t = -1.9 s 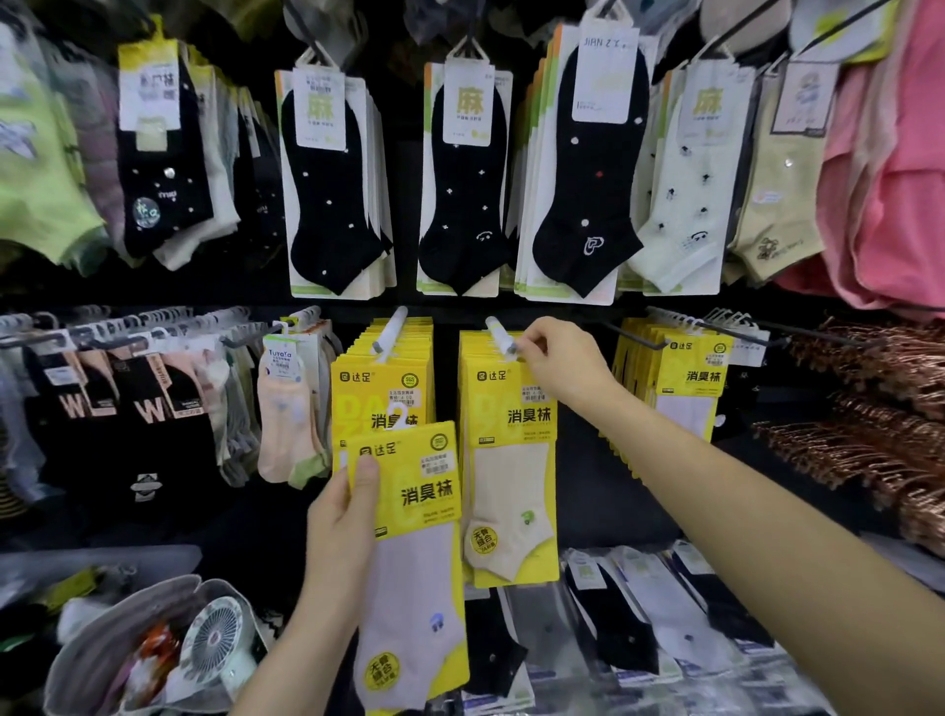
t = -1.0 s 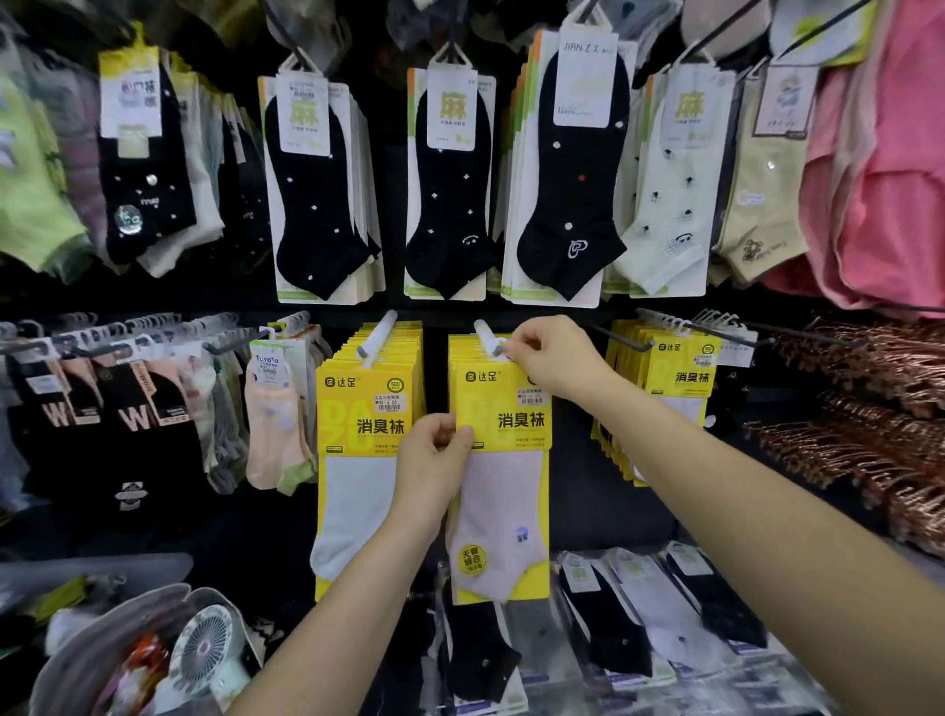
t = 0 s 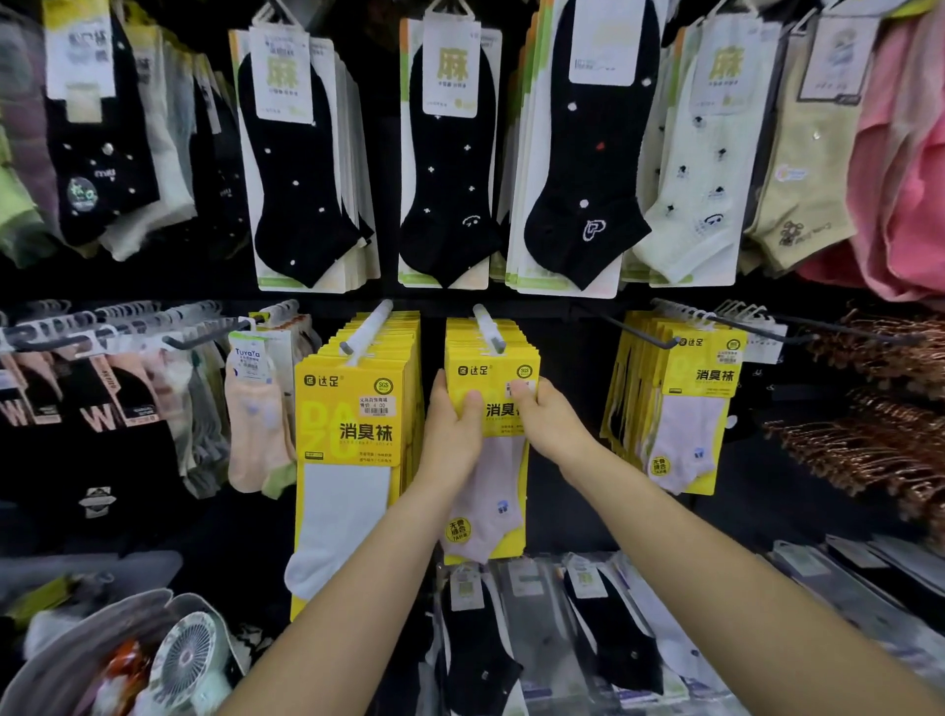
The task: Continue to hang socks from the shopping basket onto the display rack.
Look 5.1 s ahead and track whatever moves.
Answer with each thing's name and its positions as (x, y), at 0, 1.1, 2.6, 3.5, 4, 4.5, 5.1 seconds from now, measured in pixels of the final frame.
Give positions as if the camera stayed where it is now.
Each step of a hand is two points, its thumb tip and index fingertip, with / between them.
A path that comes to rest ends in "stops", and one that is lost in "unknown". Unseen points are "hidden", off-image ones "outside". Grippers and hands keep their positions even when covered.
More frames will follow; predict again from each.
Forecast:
grey socks on yellow card: hidden outside outside (498, 526) (503, 463) hidden hidden
plain black socks on yellow card: hidden hidden (482, 591) (414, 558) (394, 562) (486, 570) (507, 495)
grey socks on yellow card: hidden hidden (512, 506) (418, 388) (396, 380) (437, 392) (413, 499)
left hand: (473, 393)/(467, 366) outside (542, 616)/(530, 582) (420, 458)/(420, 456) (398, 456)/(388, 445) (469, 462)/(473, 461) (394, 441)/(398, 434)
right hand: (513, 377)/(507, 382) outside (596, 594)/(619, 589) (530, 355)/(527, 370) (504, 326)/(500, 339) (491, 398)/(512, 376) (535, 353)/(533, 359)

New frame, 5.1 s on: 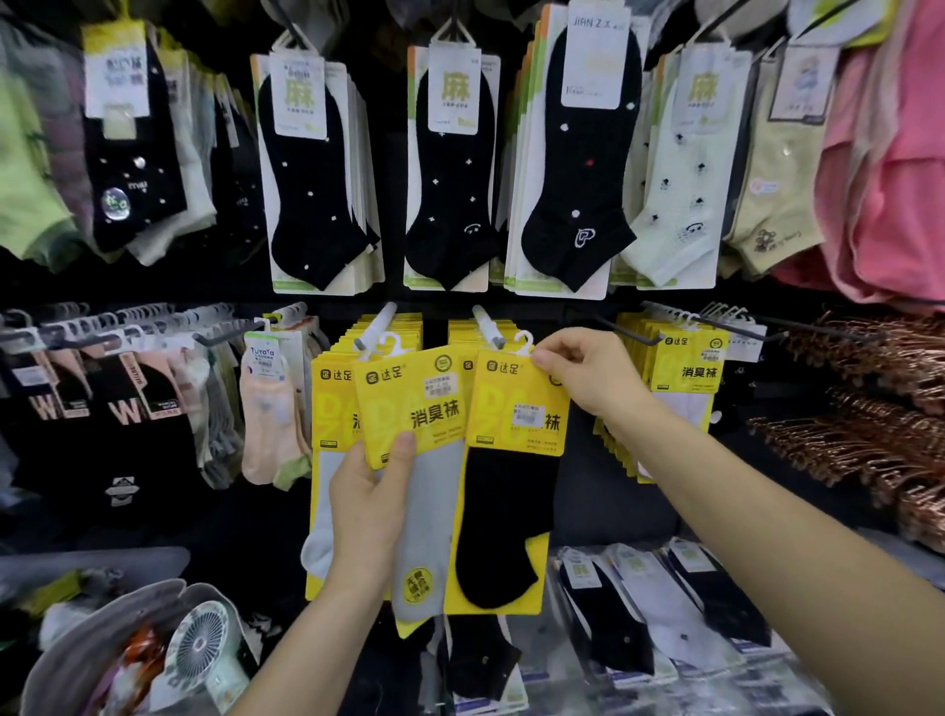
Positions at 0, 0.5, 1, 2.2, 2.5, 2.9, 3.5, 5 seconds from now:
grey socks on yellow card: (419, 487) (421, 510) (492, 517) (496, 468) (497, 458) (499, 462) (494, 548) (494, 548)
left hand: (404, 429)/(408, 424) (412, 446)/(420, 435) (491, 461)/(495, 462) (485, 391)/(468, 349) (482, 387)/(454, 340) (482, 409)/(462, 366) outside outside
right hand: (531, 350)/(530, 356) (504, 347)/(505, 348) (506, 360)/(507, 373) (514, 394)/(513, 363) (510, 392)/(532, 338) (510, 415)/(522, 378) outside/(610, 715) outside

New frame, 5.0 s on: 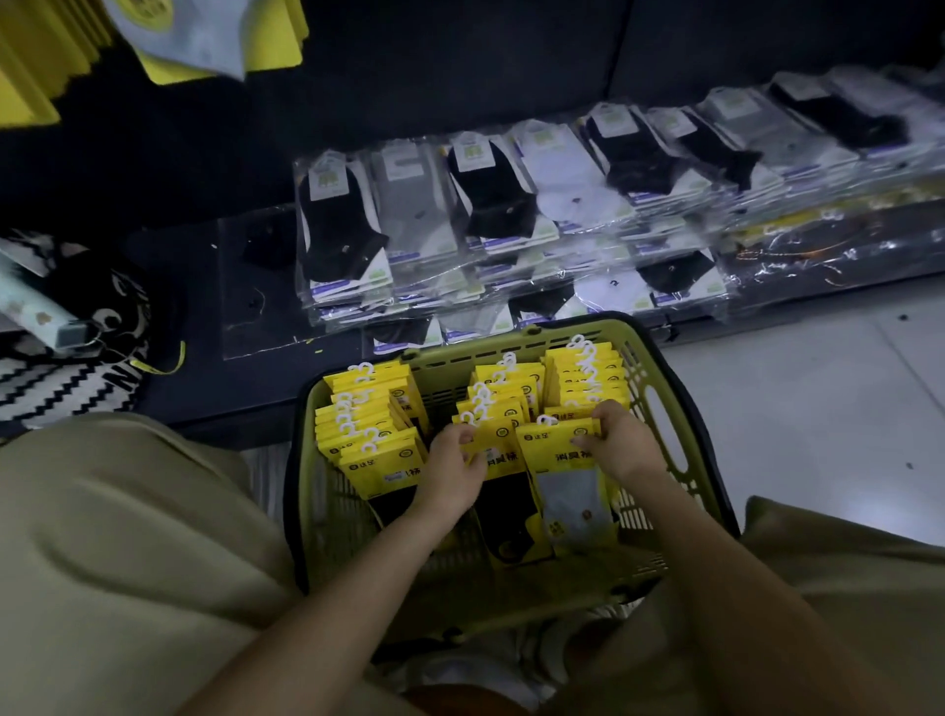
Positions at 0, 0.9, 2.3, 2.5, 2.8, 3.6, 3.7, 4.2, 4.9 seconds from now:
grey socks on yellow card: (569, 487) (494, 482) (472, 529) (466, 517) (426, 428) outside outside outside outside
black socks with yellow motif on yellow card: (505, 499) hidden hidden hidden hidden outside outside outside outside
left hand: (483, 447)/(471, 424) (476, 466)/(463, 453) (467, 514)/(443, 466) (463, 491)/(441, 444) (439, 371)/(415, 332) outside outside unknown
right hand: (574, 439)/(591, 417) (505, 448)/(522, 425) (476, 521)/(500, 466) (474, 496)/(495, 447) (446, 362)/(492, 333) outside outside outside outside

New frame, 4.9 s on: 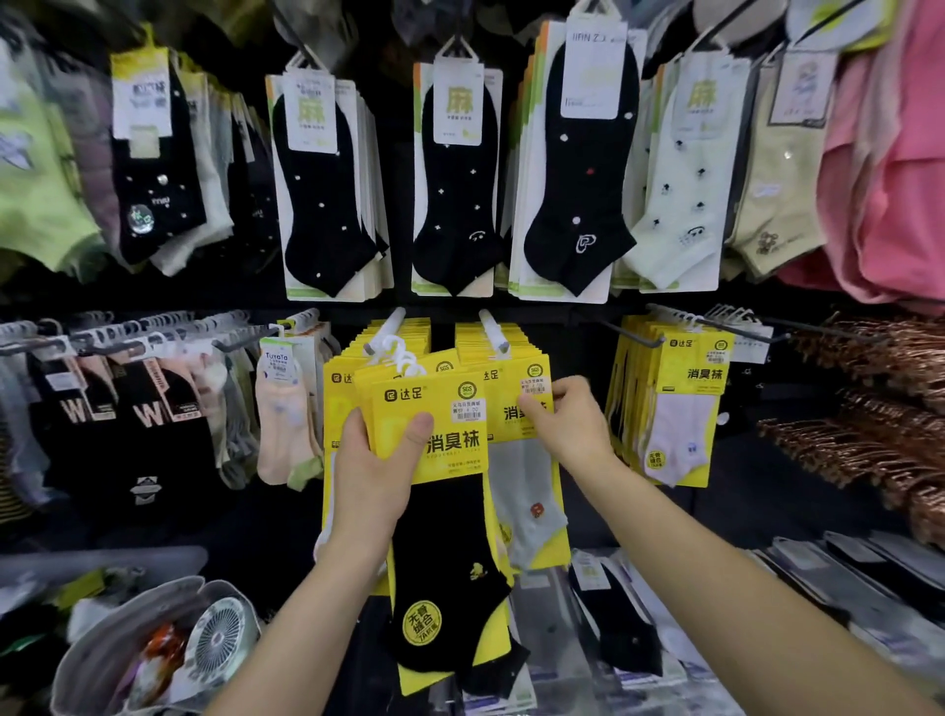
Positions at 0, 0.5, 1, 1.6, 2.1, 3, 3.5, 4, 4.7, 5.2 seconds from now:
grey socks on yellow card: (524, 465) (516, 373) (516, 373) hidden hidden hidden hidden hidden hidden hidden
black socks with yellow motif on yellow card: (440, 524) (527, 541) (510, 560) (515, 477) (498, 467) (501, 398) stops
black socks with round sticker on yellow card: hidden (452, 539) (449, 454) (404, 561) (411, 552) (490, 523) (518, 482) (515, 488) (530, 471) (525, 500)
black socks with yellow motif on yellow card: hidden hidden hidden hidden hidden (423, 421) (396, 541) (422, 559) (452, 561) (414, 564)
left hand: (427, 412)/(403, 399) (461, 421)/(452, 411) (495, 463)/(468, 432) (377, 441)/(364, 414) (388, 434)/(377, 410) (423, 423)/(421, 401) (351, 437)/(357, 417) (377, 440)/(386, 421) (409, 441)/(414, 428) (378, 433)/(383, 417)
right hand: (528, 385)/(549, 389) (519, 406)/(533, 402) (523, 388)/(526, 399) (520, 331)/(512, 343) (507, 340)/(508, 358) (518, 388)/(518, 392) (528, 357)/(529, 363) (527, 367)/(541, 362) (542, 371)/(554, 376) (548, 374)/(553, 385)

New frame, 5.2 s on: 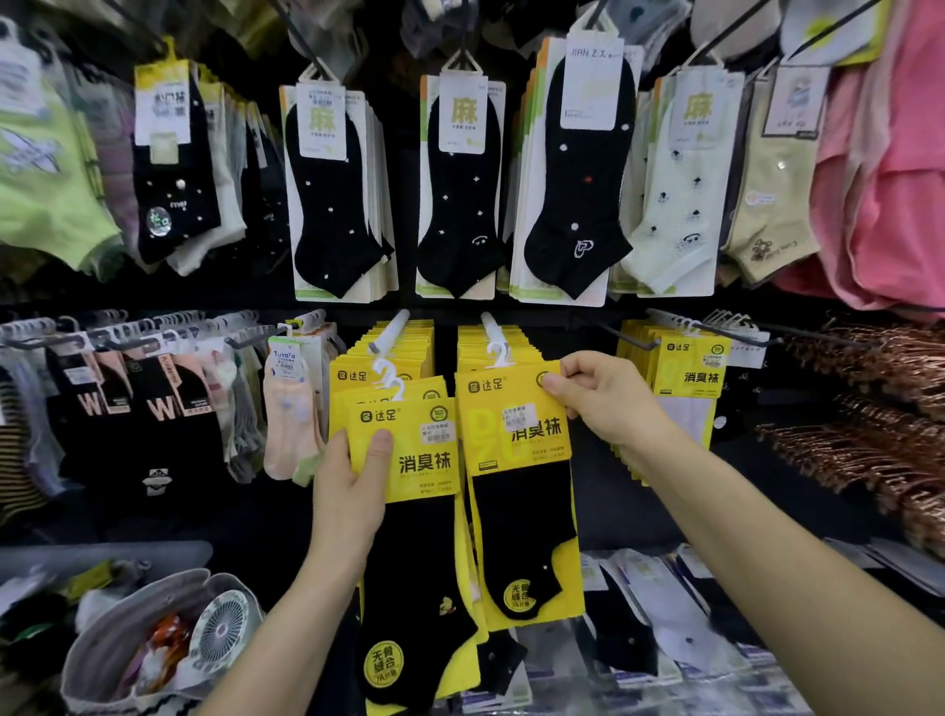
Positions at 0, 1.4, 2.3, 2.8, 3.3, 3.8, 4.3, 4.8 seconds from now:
black socks with round sticker on yellow card: (521, 495) (514, 576) (531, 513) (509, 470) (518, 473) (525, 371) hidden hidden
black socks with yellow motif on yellow card: (413, 554) (471, 458) (445, 550) (378, 550) (443, 538) (512, 530) (517, 475) (507, 479)
cream socks on yellow card: hidden hidden hidden hidden hidden (451, 543) (405, 521) (414, 526)
left hand: (381, 427)/(386, 412) (516, 476)/(486, 448) (415, 439)/(418, 422) (355, 434)/(360, 401) (413, 420)/(415, 402) (445, 411)/(453, 399) (357, 425)/(373, 418) (369, 426)/(386, 420)
right hand: (546, 373)/(550, 384) (544, 416)/(555, 414) (565, 385)/(568, 388) (524, 359)/(528, 359) (521, 367)/(545, 360) (515, 409)/(528, 402) (530, 369)/(534, 370) (520, 379)/(528, 388)

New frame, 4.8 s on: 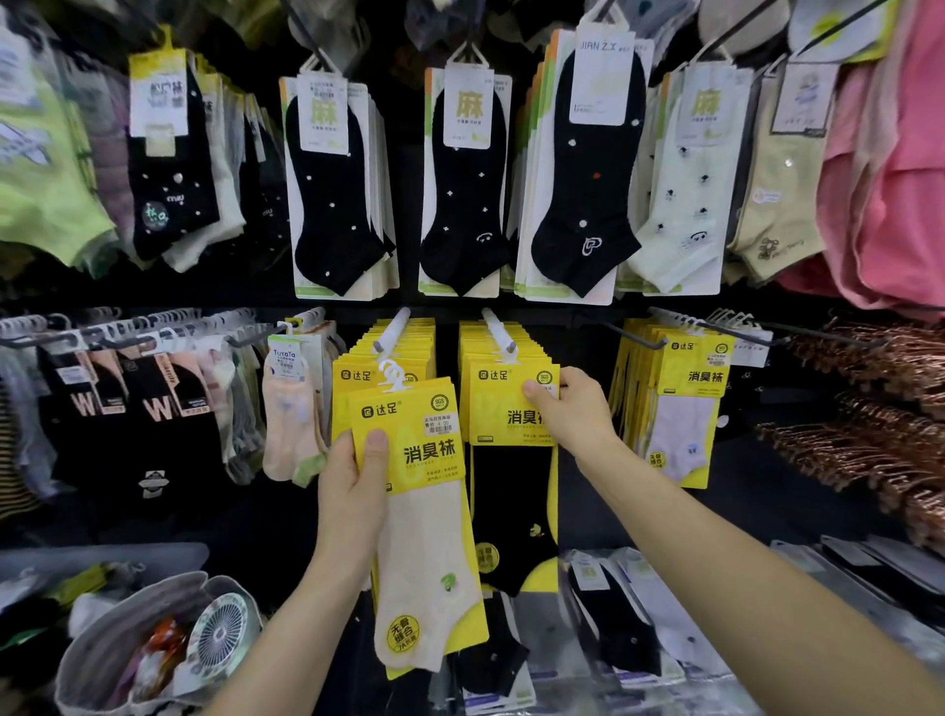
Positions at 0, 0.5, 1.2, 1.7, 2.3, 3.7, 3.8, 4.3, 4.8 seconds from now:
black socks with yellow motif on yellow card: (514, 480) (547, 514) hidden hidden hidden hidden hidden hidden hidden
cream socks on yellow card: (421, 528) (484, 529) (518, 483) (549, 496) hidden hidden hidden hidden hidden
black socks with round sticker on yellow card: hidden (428, 399) (393, 511) (486, 519) (516, 501) (507, 479) (505, 479) (490, 437) (490, 437)
left hand: (375, 427)/(392, 421) (458, 418)/(460, 414) (357, 423)/(380, 419) (457, 423)/(474, 427) (488, 398)/(501, 407) (494, 453)/(492, 436) (494, 487)/(484, 465) outside outside
right hand: (526, 378)/(534, 387) (502, 414)/(525, 428) (530, 383)/(543, 396) (548, 385)/(544, 404) (534, 381)/(539, 392) (507, 466)/(515, 439) (517, 496)/(529, 460) outside outside

